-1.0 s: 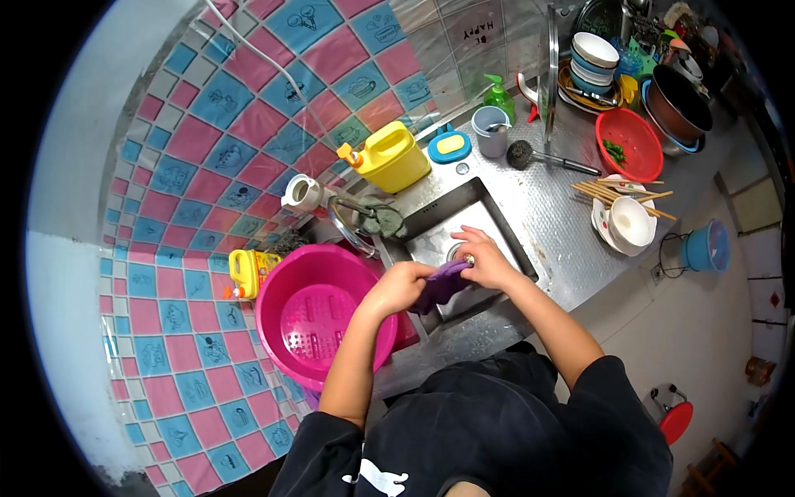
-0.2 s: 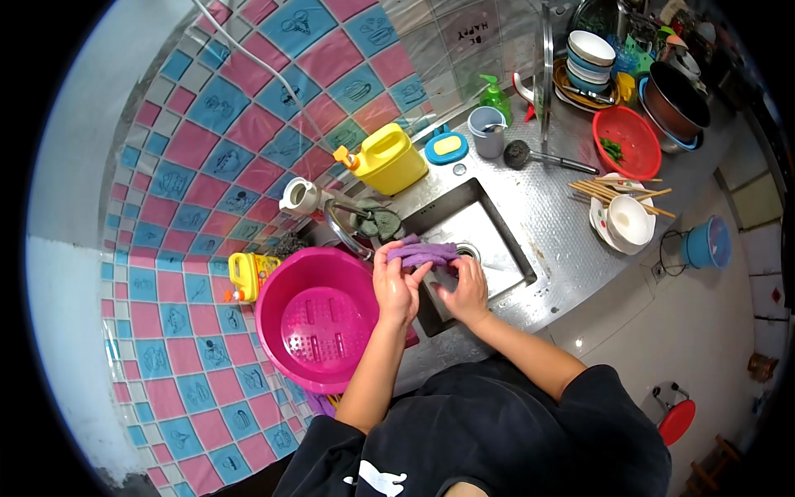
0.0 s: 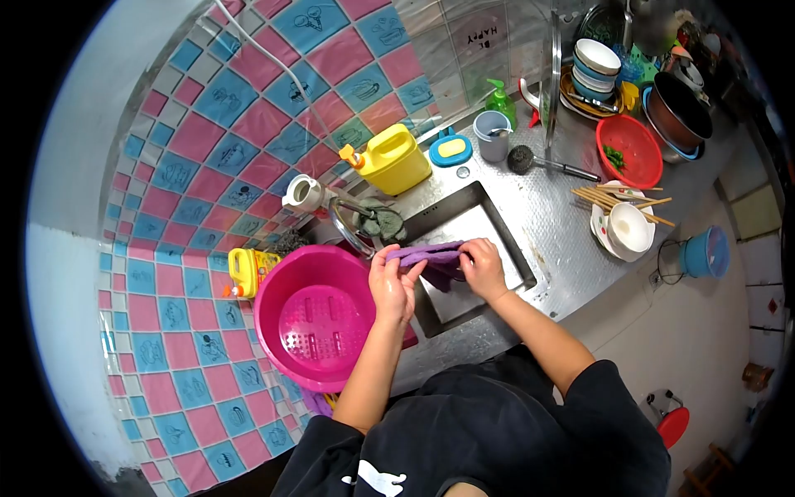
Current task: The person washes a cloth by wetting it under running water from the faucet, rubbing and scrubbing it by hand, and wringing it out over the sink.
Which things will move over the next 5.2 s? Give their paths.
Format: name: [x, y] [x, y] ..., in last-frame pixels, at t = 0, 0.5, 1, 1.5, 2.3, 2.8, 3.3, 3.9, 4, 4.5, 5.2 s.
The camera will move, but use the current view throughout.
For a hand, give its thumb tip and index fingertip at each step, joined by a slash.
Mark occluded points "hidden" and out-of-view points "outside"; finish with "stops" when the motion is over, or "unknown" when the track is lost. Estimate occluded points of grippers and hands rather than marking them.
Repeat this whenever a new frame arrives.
purple cloth: [430, 258] [439, 232] [415, 225] [400, 207] [394, 205] [363, 179] [357, 181] [361, 182] [359, 182] [360, 185] [384, 214]
left hand: [395, 257]/[397, 244] [391, 249]/[396, 237] [390, 221]/[410, 209] [392, 204]/[396, 197] [386, 208]/[392, 198] [352, 176]/[349, 171] [349, 177]/[343, 173] [357, 181]/[349, 177] [358, 179]/[349, 176] [364, 187]/[353, 180] [382, 212]/[377, 203]
right hand: [465, 256]/[464, 251] [467, 258]/[459, 252] [450, 191]/[448, 187] [391, 151]/[391, 154] [383, 173]/[391, 168] [328, 147]/[349, 159] [331, 152]/[350, 161] [332, 151]/[352, 161] [332, 150]/[352, 160] [330, 149]/[353, 159] [368, 147]/[371, 153]

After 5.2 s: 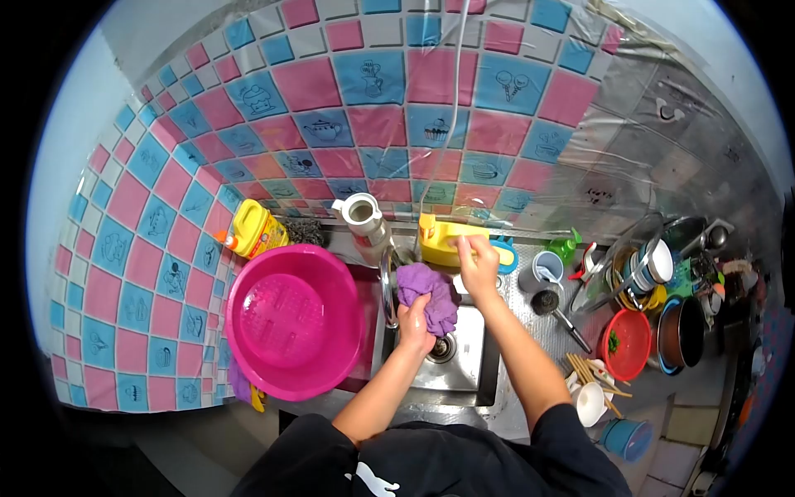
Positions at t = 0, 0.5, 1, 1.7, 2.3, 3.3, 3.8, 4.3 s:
purple cloth: [427, 294] [429, 329] [428, 301] [439, 267] [425, 337] [432, 359] [414, 369] [435, 356]
left hand: [428, 293]/[427, 280] [434, 332]/[432, 319] [436, 312]/[432, 294] [441, 267]/[438, 251] [419, 322]/[425, 330] [416, 335]/[420, 345] [412, 335]/[428, 349] [412, 355]/[408, 332]
right hand: [462, 238]/[458, 240] [428, 345]/[439, 347] [453, 304]/[454, 315] [465, 282]/[462, 284] [412, 344]/[419, 347] [407, 364]/[413, 370] [438, 343]/[439, 349] [461, 358]/[472, 341]

